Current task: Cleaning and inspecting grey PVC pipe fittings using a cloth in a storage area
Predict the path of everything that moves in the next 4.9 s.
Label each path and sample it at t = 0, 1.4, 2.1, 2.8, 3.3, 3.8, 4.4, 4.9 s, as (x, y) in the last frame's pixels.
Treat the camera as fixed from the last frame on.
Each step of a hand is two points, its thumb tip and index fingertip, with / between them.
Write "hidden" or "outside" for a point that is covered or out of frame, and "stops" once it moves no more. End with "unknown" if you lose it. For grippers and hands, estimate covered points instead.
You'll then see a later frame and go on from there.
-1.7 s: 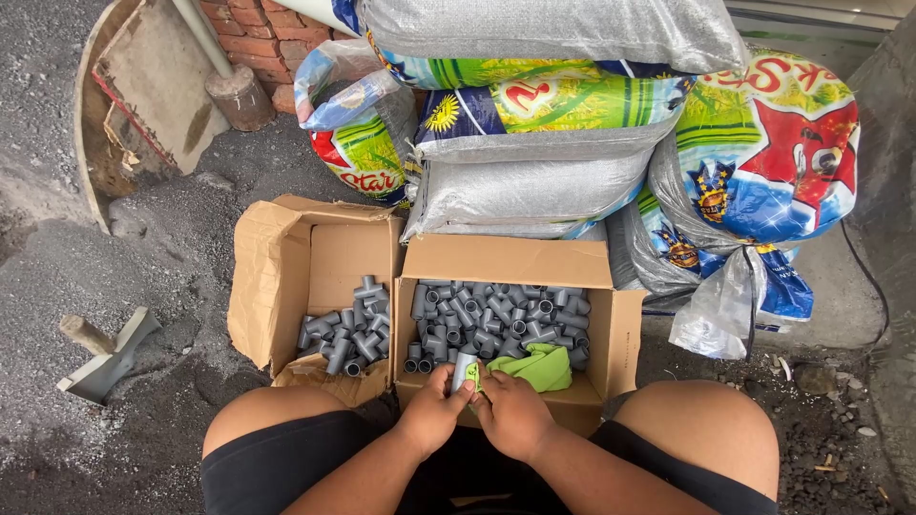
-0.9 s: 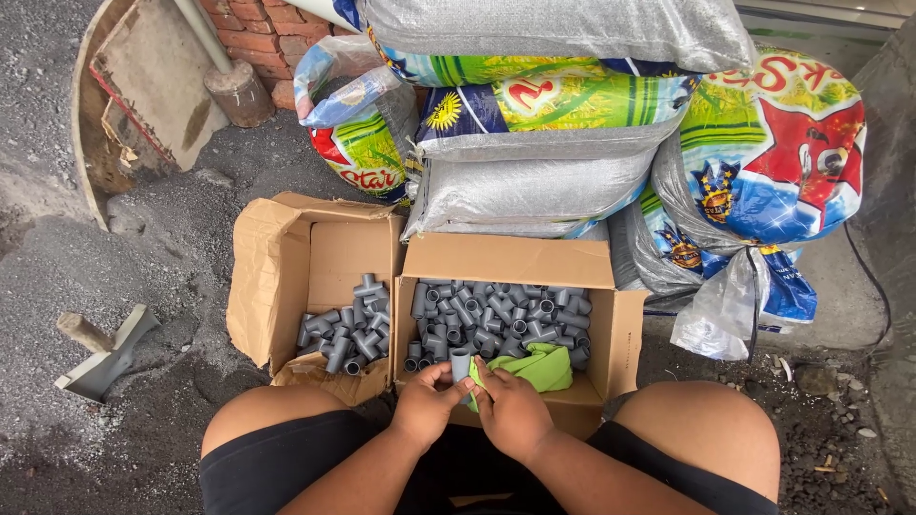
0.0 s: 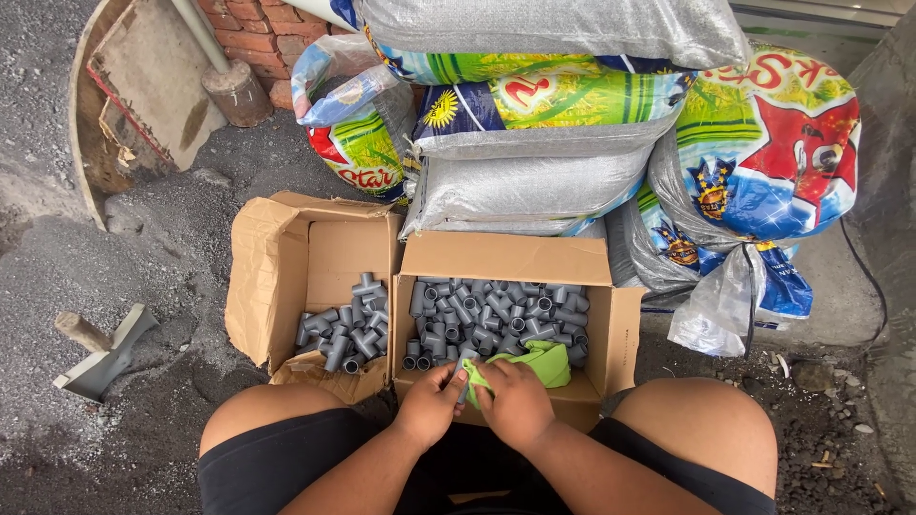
left hand: (464, 372)/(470, 367) (467, 378)/(464, 353) (467, 382)/(466, 376) (470, 380)/(467, 361) (470, 384)/(463, 359) (465, 387)/(468, 354) (467, 384)/(467, 353) (470, 380)/(458, 348)
right hand: (480, 386)/(473, 360) (483, 366)/(479, 348) (482, 377)/(475, 357) (482, 386)/(475, 371) (495, 365)/(492, 349) (490, 372)/(480, 355) (496, 365)/(495, 343) (490, 369)/(490, 342)

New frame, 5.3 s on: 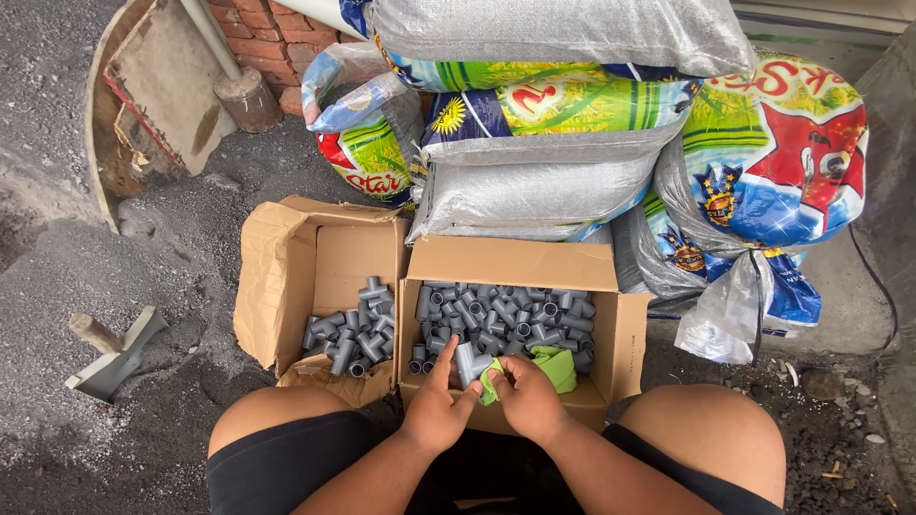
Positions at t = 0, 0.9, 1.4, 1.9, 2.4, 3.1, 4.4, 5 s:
grey PVC tee fitting: (469, 366) (462, 386) (461, 384) (461, 384) (460, 384) (457, 372) (465, 372) (473, 386)
left hand: (477, 385)/(453, 336) (433, 355)/(479, 403) (451, 357)/(477, 403) (460, 365)/(472, 387) (460, 366)/(474, 393) (460, 365)/(464, 377) (470, 387)/(467, 358) (484, 401)/(478, 371)
right hand: (492, 371)/(490, 377) (484, 383)/(483, 384) (482, 384)/(480, 373) (489, 376)/(480, 350) (489, 376)/(473, 364) (500, 361)/(495, 349) (487, 391)/(479, 367) (498, 369)/(494, 354)

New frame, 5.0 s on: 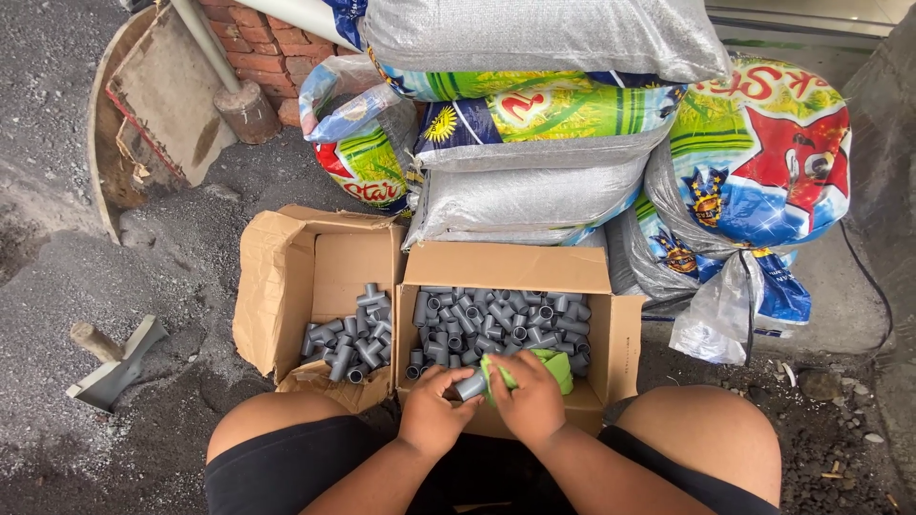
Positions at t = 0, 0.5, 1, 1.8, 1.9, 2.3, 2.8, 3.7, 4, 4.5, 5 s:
grey PVC tee fitting: (469, 386) (471, 375) (464, 374) (462, 390) (467, 386) (418, 358) (376, 347) hidden hidden hidden hidden
green cloth: (535, 369) (538, 374) (536, 374) (533, 373) (527, 375) (509, 368) (531, 359) (596, 336) (596, 333) (583, 327) (563, 335)
left hand: (480, 401)/(474, 372) (459, 398)/(470, 391) (462, 398)/(463, 384) (463, 378)/(451, 381) (461, 374)/(451, 376) (413, 361)/(398, 366) (374, 353)/(360, 358) (446, 369)/(440, 360) (478, 357)/(470, 335) (462, 365)/(461, 339) (473, 343)/(472, 333)
right hand: (493, 369)/(489, 354) (484, 382)/(485, 364) (484, 384)/(481, 359) (493, 381)/(483, 366) (499, 373)/(496, 365) (547, 334)/(535, 339) (590, 295)/(570, 299) (675, 274)/(674, 271) (655, 284)/(652, 282) (615, 286)/(612, 287) (573, 282)/(570, 307)

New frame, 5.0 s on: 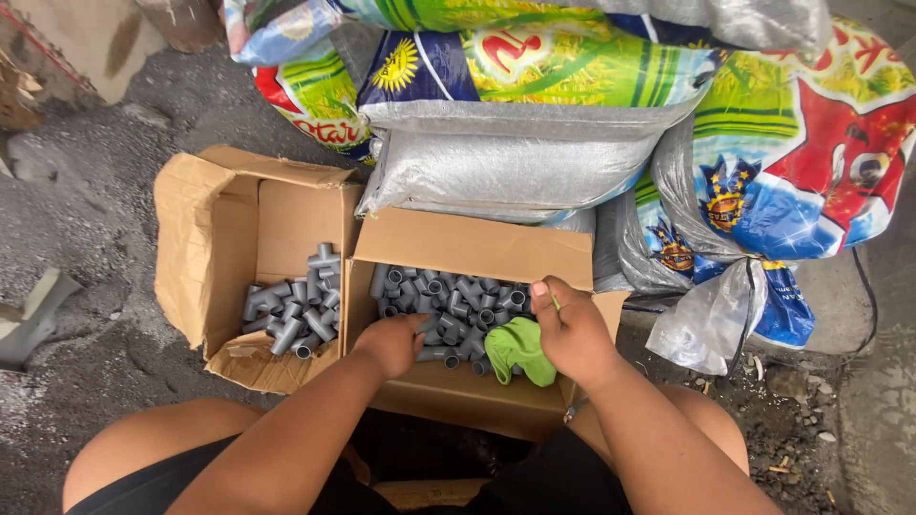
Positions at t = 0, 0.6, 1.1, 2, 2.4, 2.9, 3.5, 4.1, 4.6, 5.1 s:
green cloth: (521, 348) (549, 371) (525, 392) (493, 412) (492, 405) (489, 390) stops
grey PVC tee fitting: hidden (393, 310) (389, 388) (397, 408) (395, 410) (412, 400) (399, 409) (408, 408) (401, 408) (418, 426)
left hand: (423, 332)/(425, 317) (377, 323)/(383, 295) (369, 410)/(375, 373) (387, 438)/(393, 391) (393, 422)/(394, 381) (421, 406)/(422, 371) (404, 427)/(409, 381) (418, 430)/(424, 381) (411, 425)/(418, 381) (408, 432)/(422, 403)
right hand: (541, 286)/(533, 313) (558, 348)/(610, 321) (578, 362)/(565, 334) (412, 415)/(415, 404) (413, 408)/(410, 403) (434, 402)/(432, 389) (425, 414)/(432, 405) (435, 416)/(439, 416) (428, 414)/(432, 414) (431, 392)/(437, 395)

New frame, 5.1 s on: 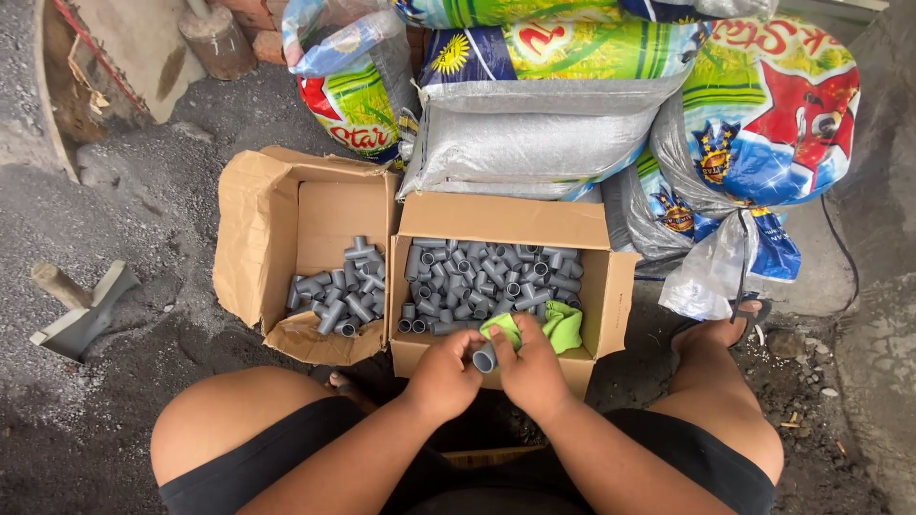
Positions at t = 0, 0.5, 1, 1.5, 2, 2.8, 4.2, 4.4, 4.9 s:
green cloth: (544, 326) (537, 349) (537, 347) (538, 341) (549, 314) stops
grey PVC tee fitting: (487, 356) (530, 357) (528, 355) (527, 342) (499, 333) (474, 328) stops
left hand: (481, 359)/(488, 338) (298, 368)/(282, 355) (334, 376)/(320, 349) (438, 337)/(421, 349) (510, 345)/(507, 319) (482, 337)/(487, 298) (483, 341)/(483, 300) (489, 337)/(480, 303) (475, 341)/(478, 301)
right hand: (496, 325)/(500, 332) (539, 323)/(535, 343) (541, 322)/(536, 342) (539, 311)/(530, 319) (517, 315)/(514, 323) (476, 327)/(476, 312) (477, 332)/(480, 320) (502, 310)/(500, 308) (492, 324)/(490, 319)

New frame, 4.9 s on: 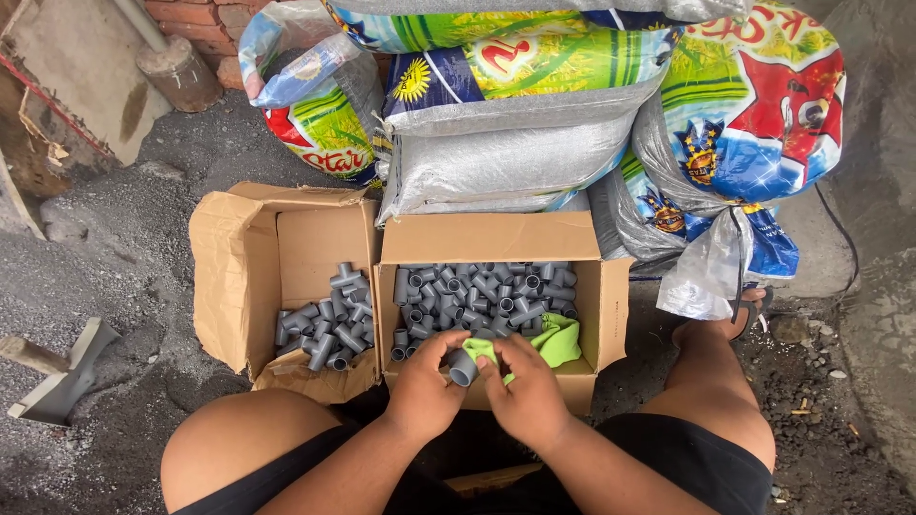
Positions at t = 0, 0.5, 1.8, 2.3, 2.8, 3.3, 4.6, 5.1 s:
grey PVC tee fitting: (465, 366) (470, 362) (460, 358) (463, 336) (468, 343) stops
left hand: (467, 377)/(467, 335) (468, 378)/(480, 348) (472, 380)/(468, 338) (466, 357)/(445, 317) (473, 359)/(458, 323) (475, 360)/(460, 324) (481, 370)/(470, 330) (469, 358)/(465, 332)
right hand: (482, 361)/(480, 354) (494, 348)/(501, 361) (483, 356)/(485, 355) (480, 360)/(477, 354) (492, 349)/(498, 363) (478, 364)/(480, 366) (486, 376)/(495, 376) (490, 361)/(502, 364)

